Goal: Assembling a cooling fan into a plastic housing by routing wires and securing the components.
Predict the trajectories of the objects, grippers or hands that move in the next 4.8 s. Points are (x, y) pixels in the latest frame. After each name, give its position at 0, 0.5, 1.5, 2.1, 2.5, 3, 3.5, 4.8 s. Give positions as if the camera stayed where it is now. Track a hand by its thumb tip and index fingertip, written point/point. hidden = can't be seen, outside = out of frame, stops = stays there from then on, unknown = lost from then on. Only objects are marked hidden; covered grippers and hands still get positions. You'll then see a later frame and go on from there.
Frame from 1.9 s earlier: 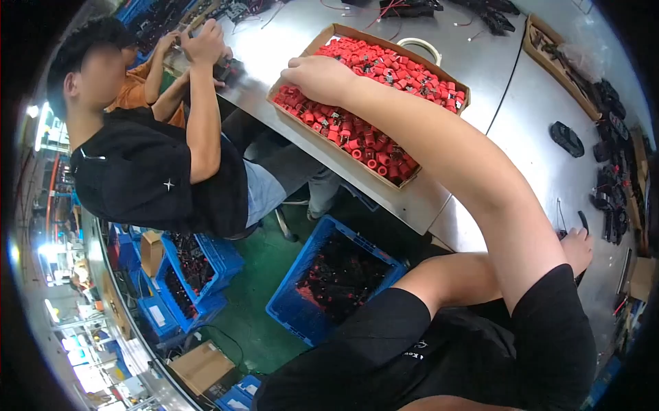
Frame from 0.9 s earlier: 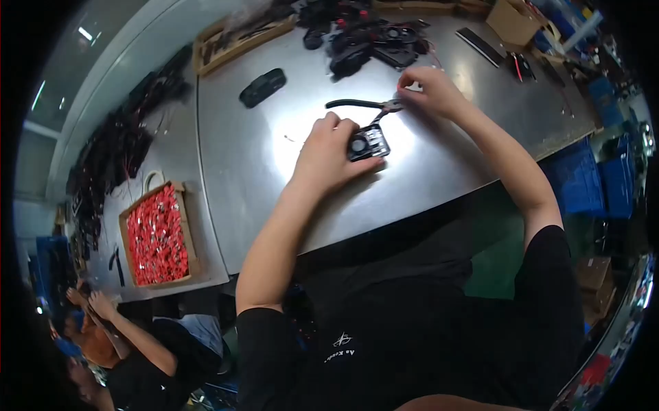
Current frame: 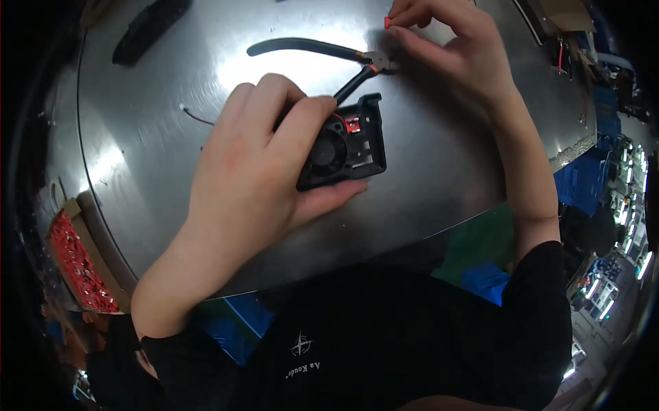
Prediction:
black plastic housing with cooling fans: (317, 150) (316, 153) (332, 145) (323, 140) (325, 139) (329, 139) (324, 139) (317, 139)
black-handled cutting pliers: (338, 64) (338, 64) (338, 64) (390, 35) (431, 69) (406, 144) (407, 156) (362, 130)
small red switch piece: (387, 22) (354, 126) hidden hidden hidden hidden hidden hidden
left hand: (344, 181)/(338, 107) (340, 179)/(331, 106) (352, 173)/(340, 104) (351, 164)/(335, 94) (346, 169)/(335, 87) (353, 165)/(328, 100) (346, 163)/(323, 100) (323, 169)/(320, 90)
right hand: (412, 48)/(417, 30) (380, 134)/(372, 124) (407, 66)/(367, 26) (406, 47)/outside unknown

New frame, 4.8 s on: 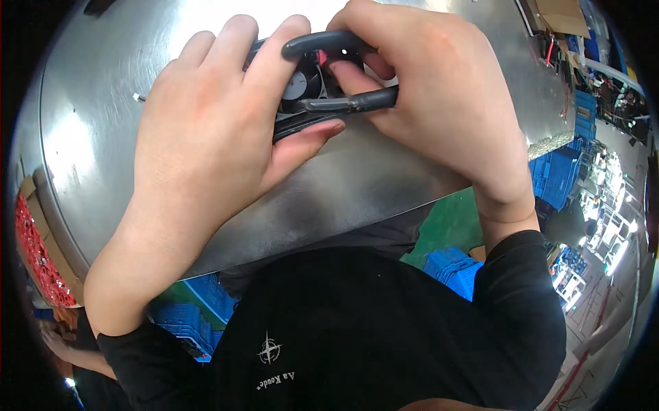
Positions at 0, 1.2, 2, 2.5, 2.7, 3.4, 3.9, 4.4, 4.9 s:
black plastic housing with cooling fans: (290, 86) (301, 88) (280, 92) (286, 91) (274, 98) (316, 83) (291, 93) (295, 104) (313, 100)
black-handled cutting pliers: (348, 74) (479, 29) (503, 40) (447, 21) (395, 37) (396, 22) outside outside outside
left hand: (295, 124)/(302, 29) (332, 121)/(340, 33) (310, 121)/(306, 42) (323, 119)/(314, 26) (311, 122)/(300, 34) (315, 112)/(296, 45) (319, 121)/(299, 40) (303, 136)/(311, 55) (311, 131)/(318, 48)

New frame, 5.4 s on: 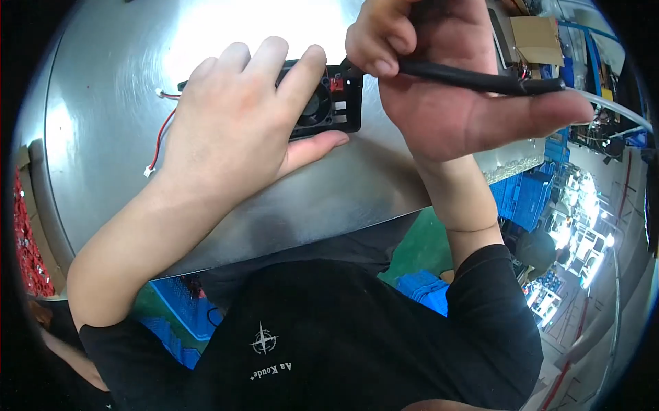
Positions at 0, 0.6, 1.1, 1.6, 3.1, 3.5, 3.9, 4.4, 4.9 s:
black plastic housing with cooling fans: (309, 107) (312, 110) (319, 105) (319, 99) (306, 87) (316, 123) (303, 65) (375, 115) (376, 132)
black-handled cutting pliers: (427, 68) (418, 71) (423, 69) (433, 86) (425, 75) (436, 33) (355, 76) (389, 103) (428, 123)
left hand: (320, 137)/(321, 54) (321, 138)/(319, 62) (330, 135)/(327, 59) (325, 125)/(324, 55) (323, 114)/(322, 40) (316, 155)/(352, 68) (300, 190)/(357, 161) (304, 197)/(312, 190) (346, 155)/(343, 84)
right hand: (578, 97)/outside (588, 126)/outside (596, 77)/outside (547, 101)/(421, 19) (573, 133)/(474, 3) outside (318, 65)/(300, 28) (376, 119)/(375, 73) (394, 138)/(411, 83)

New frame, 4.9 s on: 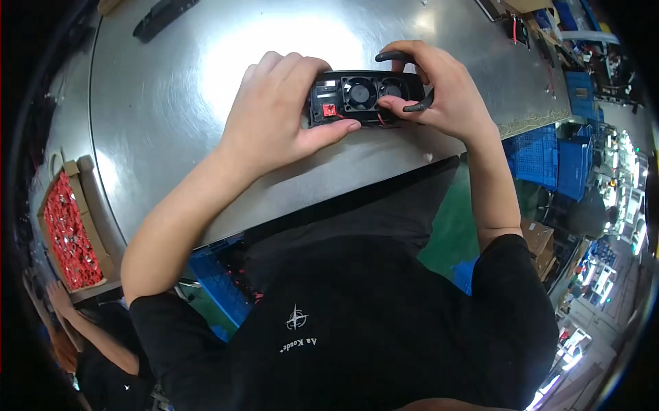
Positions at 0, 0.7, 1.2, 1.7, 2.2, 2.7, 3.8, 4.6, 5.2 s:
black plastic housing with cooling fans: (367, 99) (343, 85) (322, 92) (323, 96) (323, 93) (337, 99) (349, 131) (326, 70) (318, 78)
black-handled cutting pliers: (412, 80) (367, 60) (332, 69) (356, 69) (359, 59) (344, 63) (344, 42) (333, 44) (336, 68)
left hand: (346, 123)/(326, 66) (346, 104)/(310, 70) (332, 108)/(315, 79) (335, 109)/(308, 83) (330, 104)/(299, 79) (342, 105)/(326, 70) (312, 123)/(289, 90) (324, 97)/(288, 62) (313, 103)/(281, 75)
right hand: (388, 101)/(384, 50) (478, 7)/(361, 7) outside/(319, 16) (484, 41)/(354, 21) (483, 16)/(356, 11) outside/(325, 57) (339, 52)/(360, 92) (468, 3)/outside outside/(329, 6)

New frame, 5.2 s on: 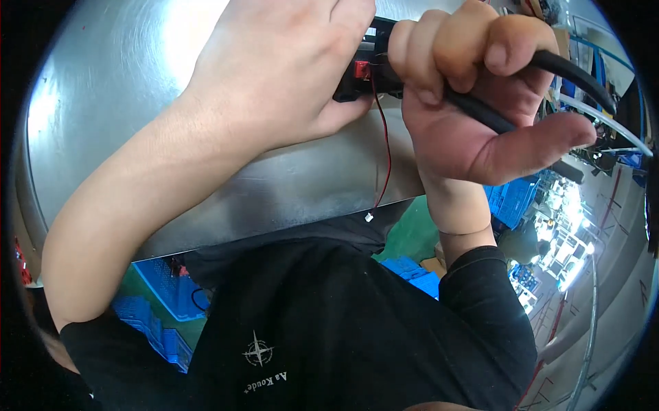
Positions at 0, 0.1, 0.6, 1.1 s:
black plastic housing with cooling fans: (379, 62) (383, 59) (392, 52) (387, 52)
black-handled cutting pliers: (476, 90) (477, 102) (473, 75) (476, 85)
left hand: (353, 87)/(332, 35) (355, 83)/(331, 32) (368, 82)/(330, 27) (360, 77)/(331, 25)
right hand: (620, 138)/(505, 19) (626, 162)/(514, 36) (588, 146)/(539, 51) (564, 120)/(548, 83)

